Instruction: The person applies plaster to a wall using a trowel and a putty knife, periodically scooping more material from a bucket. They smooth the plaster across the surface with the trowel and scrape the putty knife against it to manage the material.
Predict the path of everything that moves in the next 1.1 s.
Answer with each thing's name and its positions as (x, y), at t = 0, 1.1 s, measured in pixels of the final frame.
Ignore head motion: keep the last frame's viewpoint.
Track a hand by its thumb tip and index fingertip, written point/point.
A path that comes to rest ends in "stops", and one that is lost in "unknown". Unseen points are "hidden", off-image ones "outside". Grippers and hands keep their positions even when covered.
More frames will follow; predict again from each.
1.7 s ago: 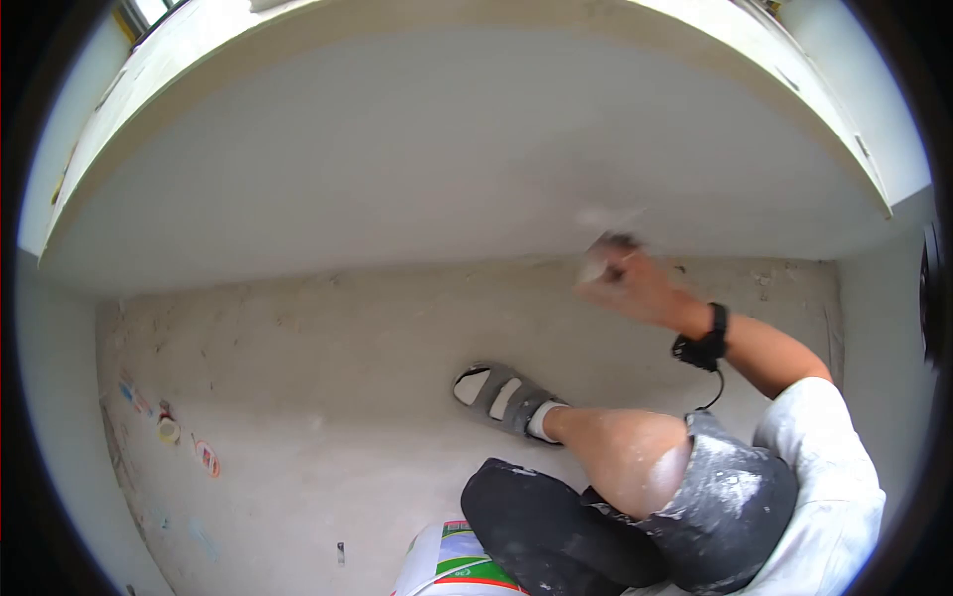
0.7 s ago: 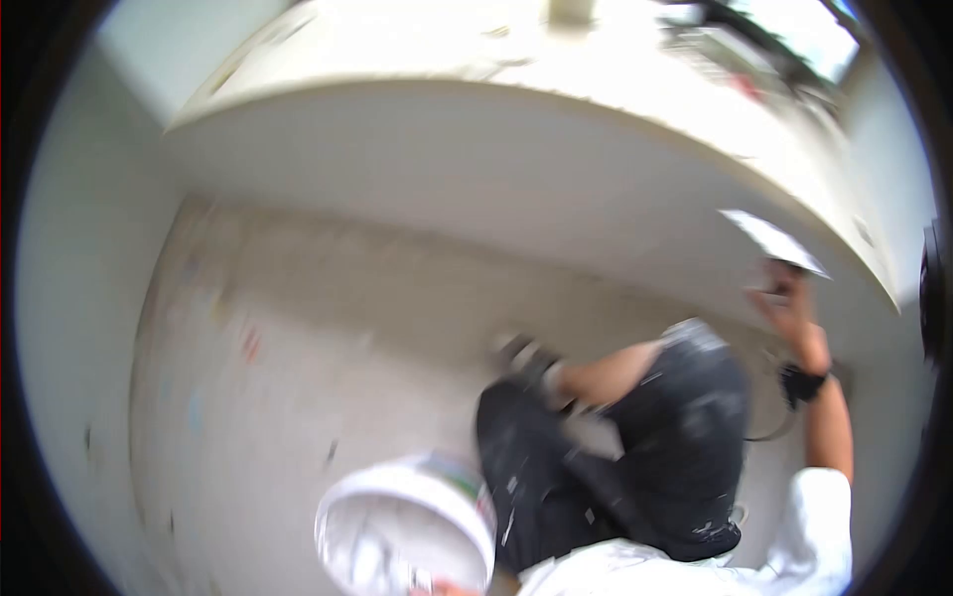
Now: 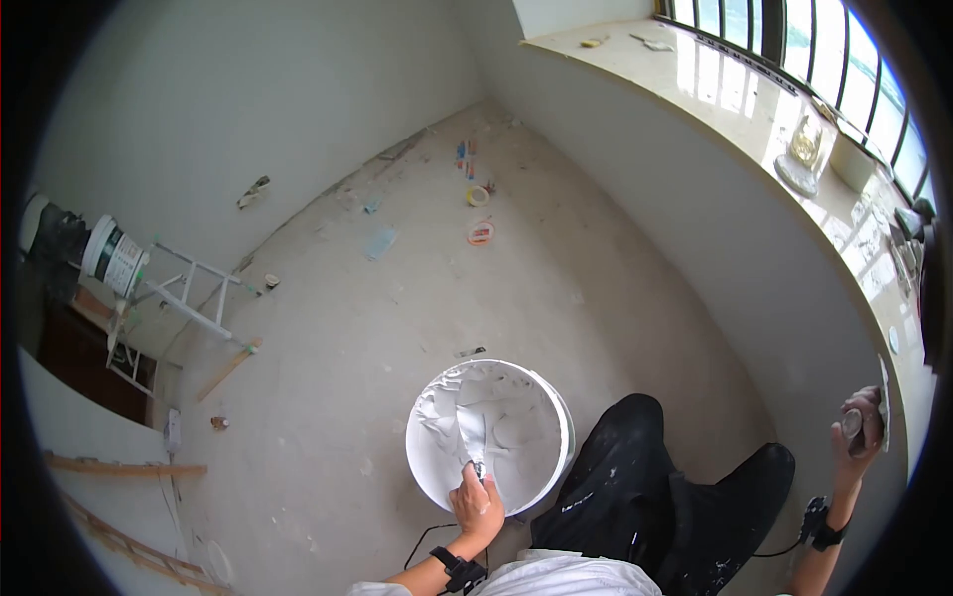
rectangular steel plastering trowel: (879, 407) (722, 396)
putty knife with dark handle: (474, 443) (417, 410)
left hand: (488, 479)/(473, 467) (418, 462)/(407, 437)
right hand: (838, 427)/(850, 412) (708, 427)/(713, 391)

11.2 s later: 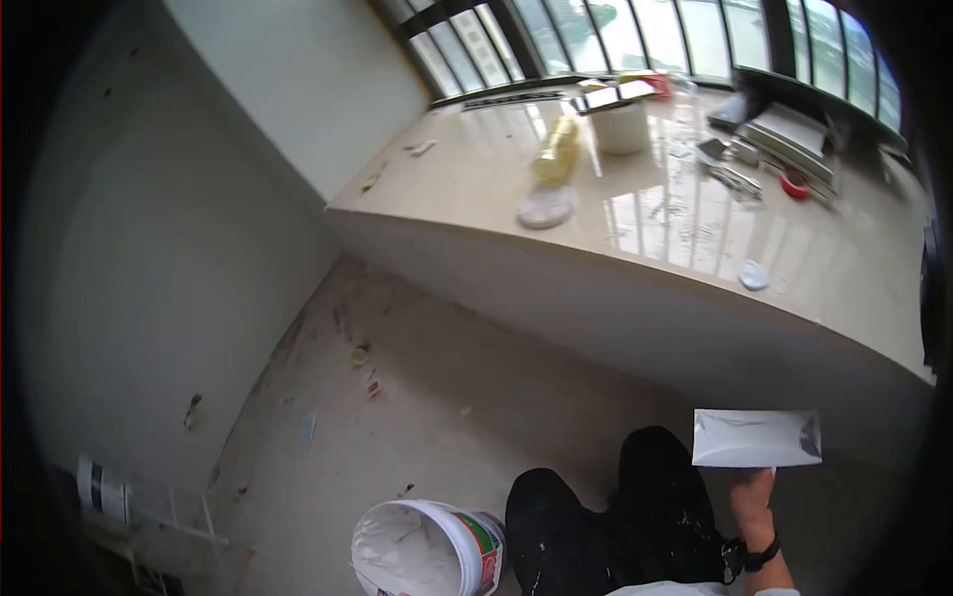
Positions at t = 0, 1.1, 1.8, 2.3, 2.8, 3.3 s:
rectangular steel plastering trowel: (756, 438) (369, 518) (353, 558) (388, 552) (466, 548) (306, 575)
white plaster bucket: (426, 551) (426, 551) (426, 551) (428, 575) (432, 561) (301, 595)
right hand: (714, 459)/(719, 447) (374, 514)/(367, 490) (372, 582)/(367, 585) (384, 554)/(383, 549) (453, 541)/(460, 536) (295, 569)/(312, 565)

